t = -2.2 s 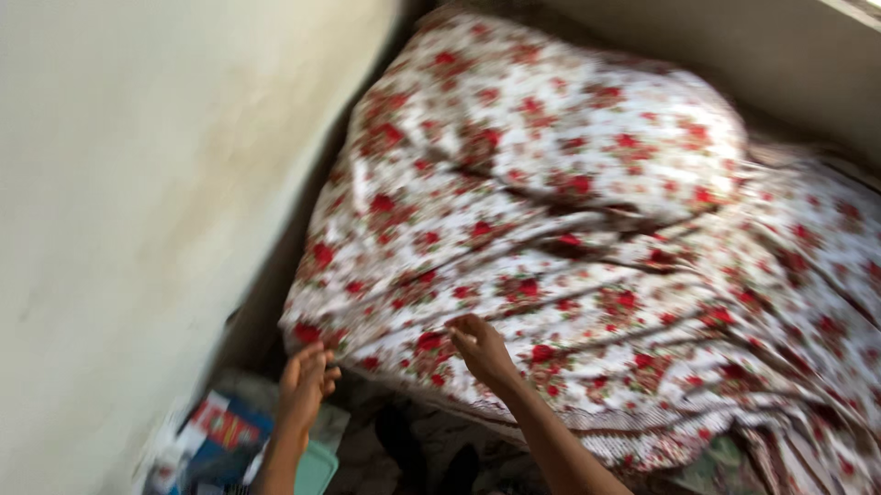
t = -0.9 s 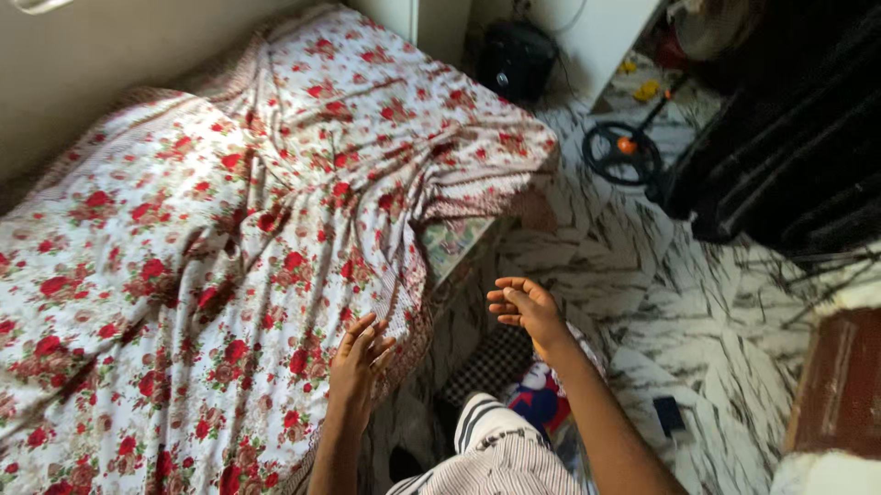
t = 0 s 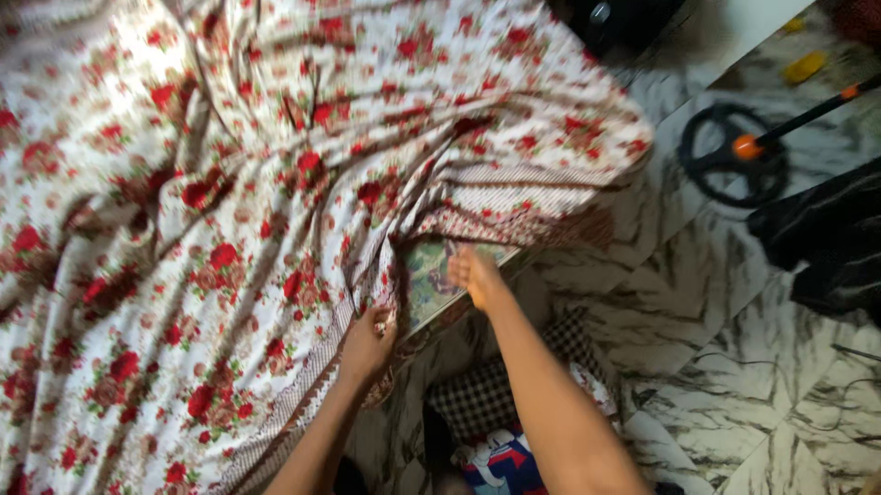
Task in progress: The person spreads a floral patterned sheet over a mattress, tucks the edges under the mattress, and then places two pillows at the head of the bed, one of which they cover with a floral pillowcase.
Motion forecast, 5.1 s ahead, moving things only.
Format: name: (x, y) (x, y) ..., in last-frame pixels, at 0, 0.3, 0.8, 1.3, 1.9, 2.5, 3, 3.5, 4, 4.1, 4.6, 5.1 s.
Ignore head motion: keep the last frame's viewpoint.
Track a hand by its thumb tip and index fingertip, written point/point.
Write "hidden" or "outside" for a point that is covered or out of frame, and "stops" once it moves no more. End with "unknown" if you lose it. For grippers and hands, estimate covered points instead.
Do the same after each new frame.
white bedsheet with red roses: (234, 193) (266, 210) (296, 173) (312, 182) (288, 229) (299, 237) (226, 237) (226, 237) (226, 237) (226, 237) (226, 237) (180, 208)
left hand: (394, 323)/(386, 313) (405, 300)/(380, 281) (451, 333)/(443, 320) (543, 423)/(543, 417) (359, 323)/(348, 334) (350, 408)/(338, 411) (248, 449)/(247, 438) outside outside outside outside outside
right hand: (465, 247)/(459, 253) (461, 211)/(457, 224) (633, 258)/(616, 248) (734, 293)/(723, 295) (517, 241)/(525, 239) (515, 260)/(533, 266) (471, 279)/(474, 274) (78, 424)/(91, 400) outside outside outside (136, 92)/(156, 71)

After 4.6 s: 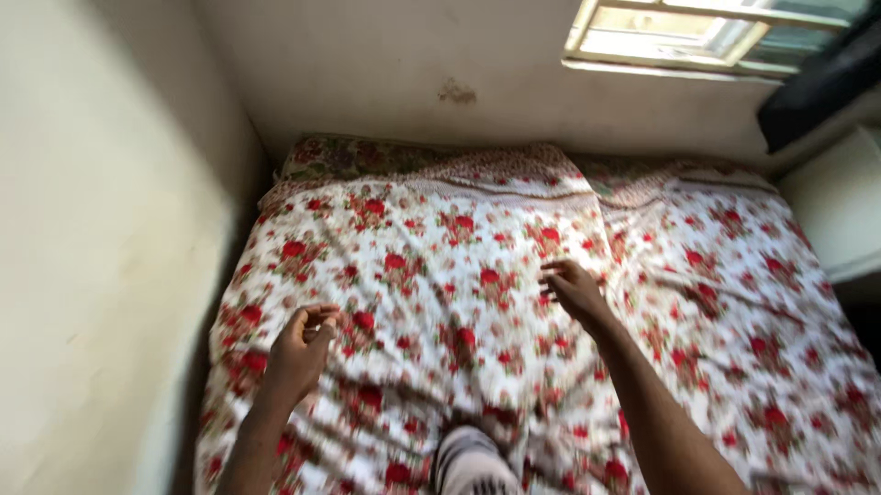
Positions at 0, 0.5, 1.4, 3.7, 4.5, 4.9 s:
white bedsheet with red roses: (523, 323) (478, 296) (446, 227) (441, 199) (467, 181) (466, 179)
left hand: (331, 321)/(333, 311) (380, 249)/(368, 232) (365, 171)/(355, 161) (364, 140)/(365, 131) (430, 133)/(430, 123) (427, 127)/(430, 123)
right hand: (548, 277)/(543, 270) (544, 252)/(563, 248) (490, 151)/(496, 141) (506, 141)/(505, 138) (505, 123)/(508, 120) (492, 132)/(496, 130)

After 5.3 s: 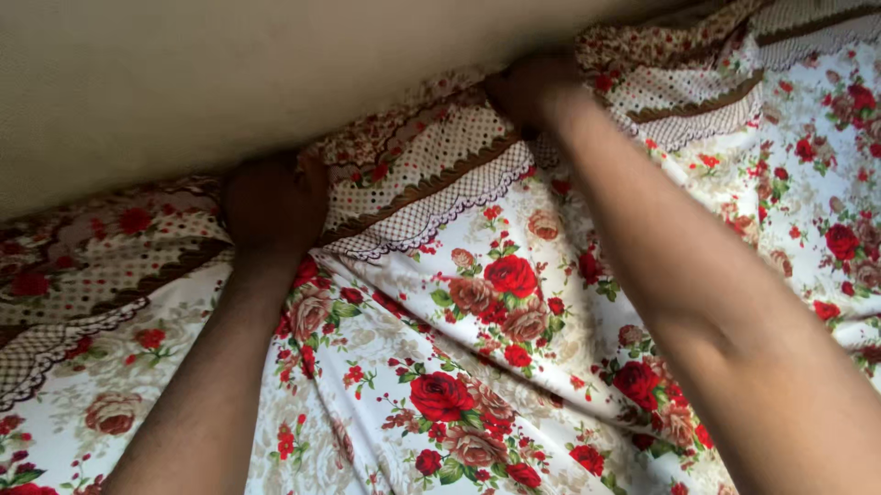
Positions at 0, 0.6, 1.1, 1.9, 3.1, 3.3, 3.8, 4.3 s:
white bedsheet with red roses: (468, 302) (476, 307) (503, 289) (468, 281) (478, 333) (478, 333) (309, 370) (334, 367)
left hand: (310, 149)/(296, 150) (312, 151)/(296, 161) (301, 165)/(290, 171) (330, 151)/(324, 144) (398, 206)/(374, 173) (217, 271)/(181, 240) (3, 250)/outside (5, 213)/outside
right hand: (482, 79)/(501, 57) (421, 107)/(431, 99) (656, 33)/(663, 27) unknown

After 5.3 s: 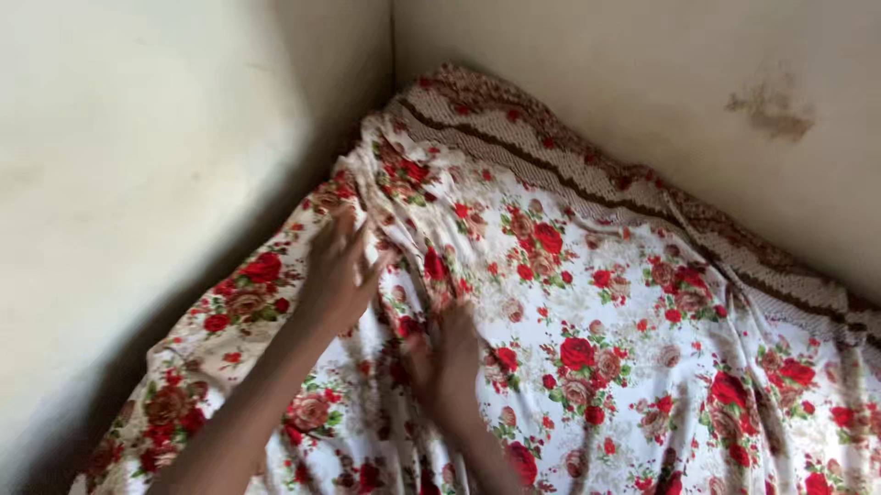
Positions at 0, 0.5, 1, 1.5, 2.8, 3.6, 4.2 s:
white bedsheet with red roses: (537, 330) (537, 330) (537, 330) (537, 330) outside outside outside
left hand: (383, 258)/(364, 206) (179, 411)/(144, 371) (176, 419)/(139, 381) (172, 428)/(133, 394) outside outside outside
right hand: (420, 336)/(454, 300) (311, 386)/(347, 342) (303, 384)/(338, 337) (311, 378)/(336, 333) outside outside outside

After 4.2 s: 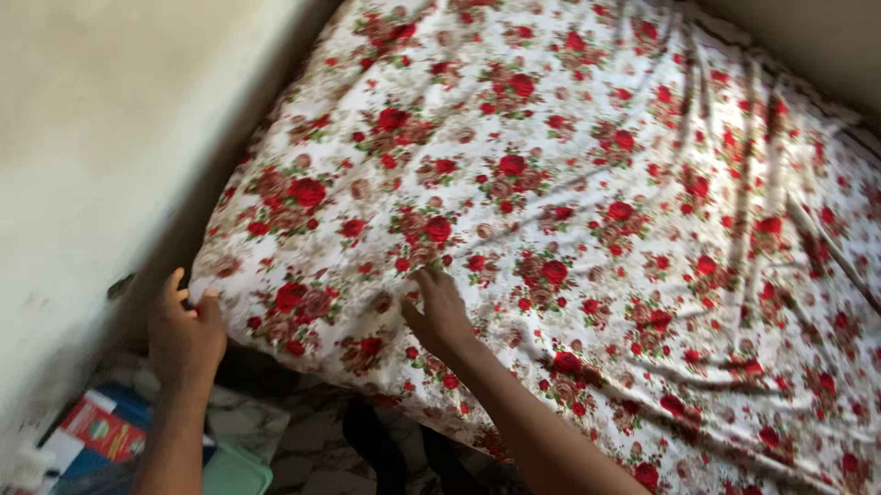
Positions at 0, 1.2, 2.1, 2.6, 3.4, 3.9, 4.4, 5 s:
white bedsheet with red roses: (578, 234) (707, 325) (646, 234) stops
left hand: (208, 298)/(179, 280) (513, 446)/(511, 430) outside outside outside outside outside outside
right hand: (402, 300)/(411, 274) outside/(615, 494) outside outside outside outside outside outside

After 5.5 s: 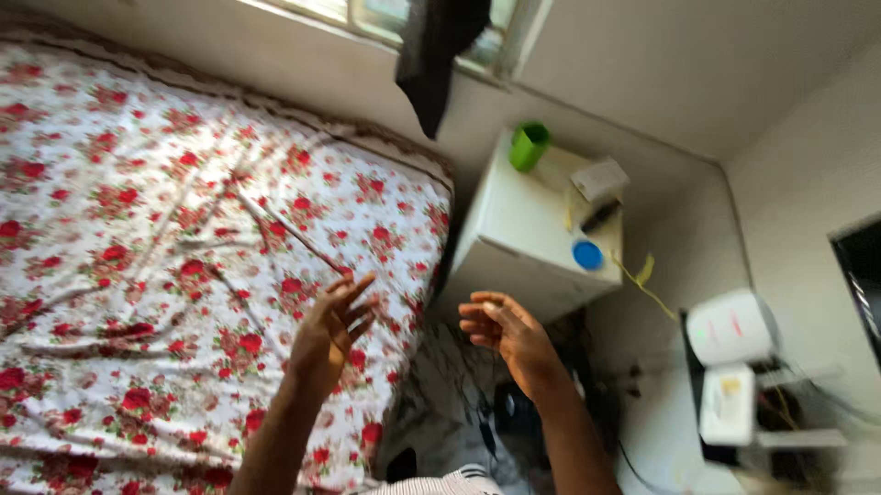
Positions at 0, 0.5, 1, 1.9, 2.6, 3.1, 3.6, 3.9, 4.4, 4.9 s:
white bedsheet with red roses: (186, 268) (186, 268) (246, 236) (258, 243) (263, 232) (249, 245) (227, 273) (227, 273) (196, 331) (219, 349)
left hand: (338, 294)/(351, 281) (321, 221)/(326, 219) (375, 171)/(367, 175) (413, 158)/(412, 163) (387, 176)/(384, 174) (369, 182)/(366, 179) (313, 221)/(312, 219) (294, 291)/(284, 285) (307, 374)/(292, 369) (317, 422)/(315, 423)
right hand: (493, 307)/(476, 302) (415, 177)/(409, 180) (401, 148)/(406, 148) (401, 133)/(408, 129) (399, 123)/(405, 117) (355, 123)/(361, 112) (341, 157)/(342, 148) (317, 231)/(313, 216) (319, 325)/(314, 313) (347, 362)/(344, 354)

